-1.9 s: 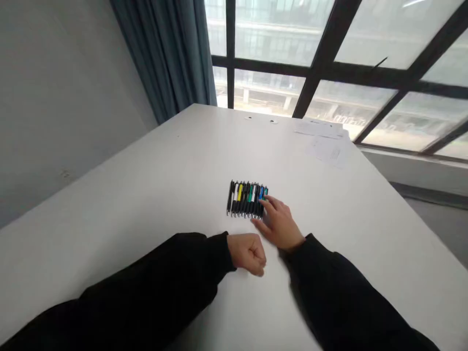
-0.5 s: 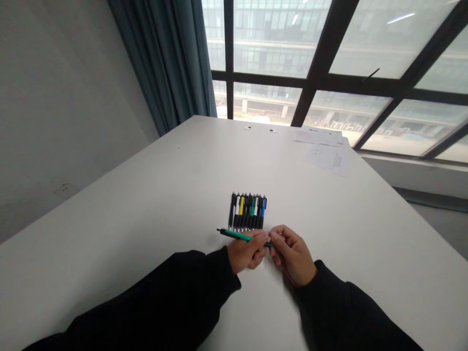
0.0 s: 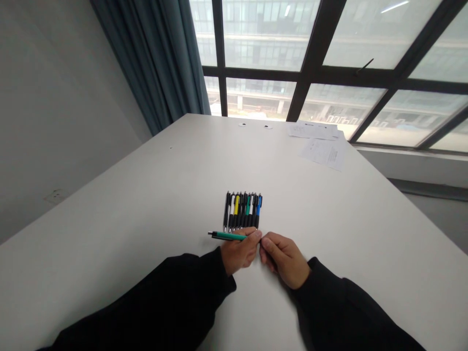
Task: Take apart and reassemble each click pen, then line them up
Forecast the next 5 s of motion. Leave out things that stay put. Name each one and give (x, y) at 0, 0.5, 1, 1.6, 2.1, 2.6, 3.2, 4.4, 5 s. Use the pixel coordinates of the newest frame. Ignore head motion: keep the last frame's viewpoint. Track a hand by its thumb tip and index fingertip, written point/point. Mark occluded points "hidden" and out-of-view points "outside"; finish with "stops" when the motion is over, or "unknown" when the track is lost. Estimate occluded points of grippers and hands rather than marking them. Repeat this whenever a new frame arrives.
left hand: (263, 231)/(253, 243) (262, 228)/(256, 246) (260, 228)/(252, 247) (260, 228)/(253, 247) (260, 228)/(253, 247) (261, 230)/(252, 248) (261, 233)/(254, 254) stops
right hand: (263, 239)/(264, 261) (262, 240)/(261, 257) (267, 236)/(265, 254) (261, 248)/(265, 236) (267, 236)/(264, 243) (264, 242)/(265, 241) (264, 243)/(262, 243) (284, 245)/(283, 247) (284, 244)/(283, 246)

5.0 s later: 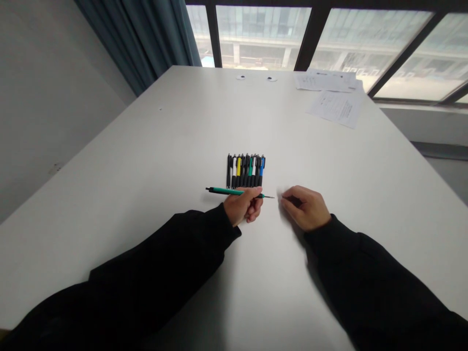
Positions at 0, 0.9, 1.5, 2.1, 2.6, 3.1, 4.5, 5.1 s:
green click pen: (235, 193) (236, 193) (233, 192) (233, 191) (233, 191) (234, 191) (231, 189) (248, 213)
thin ink refill: (268, 197) (269, 197) (269, 201) (268, 200) (268, 200) (270, 201) (281, 205) (281, 206)
left hand: (264, 187)/(256, 207) (264, 187)/(257, 208) (262, 197)/(258, 207) (261, 195)/(256, 205) (262, 194)/(258, 205) (262, 195)/(257, 205) (262, 184)/(252, 203) (277, 221)/(269, 228)
right hand: (286, 200)/(284, 202) (282, 202)/(279, 197) (282, 209)/(280, 207) (289, 210)/(286, 205) (287, 207)/(284, 205) (289, 205)/(286, 203) (299, 211)/(297, 212) (283, 227)/(281, 212)

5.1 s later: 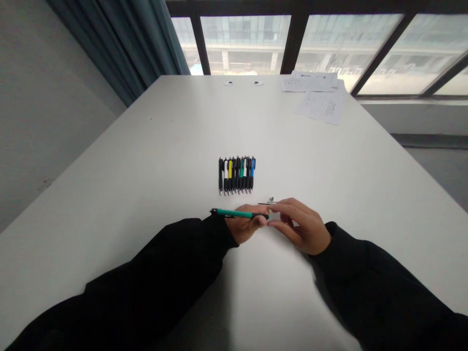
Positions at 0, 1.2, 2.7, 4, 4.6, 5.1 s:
green click pen: (240, 214) (270, 215) (272, 205) (269, 231) (268, 240) (268, 241)
thin ink refill: (271, 204) (271, 204) hidden (277, 208) (307, 201) (307, 204)
left hand: (266, 218)/(262, 227) (265, 226)/(268, 215) (247, 205)/(250, 204) (275, 232)/(277, 232) (274, 238)/(273, 235) (274, 237)/(273, 233)
right hand: (275, 225)/(271, 210) (290, 213)/(287, 207) (296, 209)/(293, 205) (291, 215)/(289, 215) (320, 196)/(319, 195) (318, 195)/(318, 193)

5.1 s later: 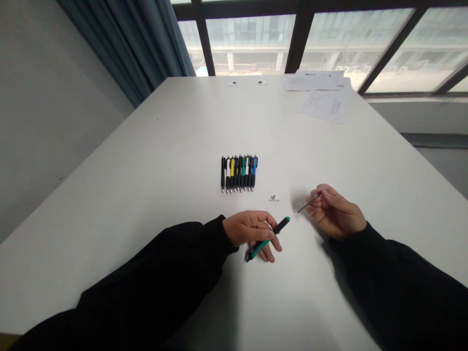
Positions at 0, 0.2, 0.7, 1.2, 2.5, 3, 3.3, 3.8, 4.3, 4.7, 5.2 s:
small metal pen spring: (274, 200) (274, 200) (274, 200) (274, 200) (274, 200) (275, 203) (293, 205) (288, 207) (288, 209) (288, 211) (287, 214)
thin ink refill: (309, 203) (309, 202) (296, 216) (296, 216) hidden hidden hidden hidden hidden hidden hidden
right hand: (321, 194)/(321, 191) (320, 193)/(320, 191) (293, 223)/(286, 214) (295, 222)/(294, 221) (288, 219)/(286, 212) (280, 208)/(279, 208) (293, 207)/(293, 205) (295, 206)/(292, 203) (293, 210)/(289, 205) (291, 213)/(290, 206) (289, 219)/(285, 212)

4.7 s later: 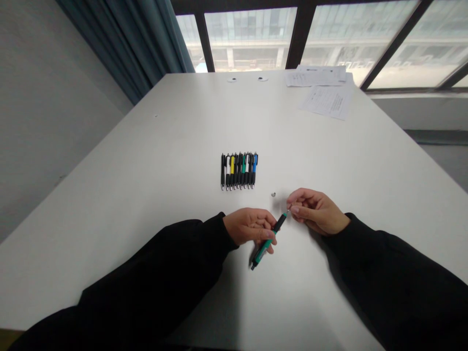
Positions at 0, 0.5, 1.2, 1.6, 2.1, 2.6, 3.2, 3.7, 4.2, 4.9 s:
silver pen tip cone: (273, 194) (273, 194) (273, 194) (273, 194) (273, 196) (289, 204) (286, 208) (286, 213) stops
right hand: (292, 210)/(290, 202) (289, 216)/(286, 208) (288, 215)/(283, 213) (288, 217)/(284, 216) (274, 200)/(272, 199) (292, 208)/(287, 204) (289, 212)/(283, 209) (287, 216)/(286, 218) (286, 217)/(285, 218) (283, 215)/(286, 222)

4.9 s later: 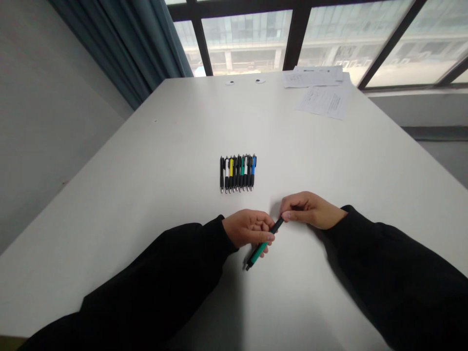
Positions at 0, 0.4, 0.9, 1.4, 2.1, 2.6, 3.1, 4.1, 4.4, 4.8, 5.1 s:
green click pen: (265, 242) (266, 240) (265, 229) (279, 194) (275, 210) (261, 195) (283, 177) (301, 174) (297, 170) stops
silver pen tip cone: (284, 216) (285, 214) (272, 198) (296, 185) (266, 236) (265, 221) hidden hidden (303, 187) stops
left hand: (278, 240)/(273, 233) (277, 242)/(272, 233) (272, 223)/(268, 218) (264, 203)/(263, 202) (283, 226)/(273, 218) (273, 207)/(263, 204) (266, 196)/(258, 195) (276, 222)/(260, 226) (277, 248)/(249, 239) (275, 244)/(251, 237) (275, 244)/(251, 237)
right hand: (282, 217)/(286, 223) (286, 218)/(287, 223) (284, 212)/(275, 195) (288, 186)/(279, 190) (277, 178)/(272, 192) (267, 198)/(272, 205) (286, 190)/(293, 198) (296, 186)/(309, 198) (261, 194)/(270, 189) (258, 189)/(263, 189) (262, 187)/(270, 182)

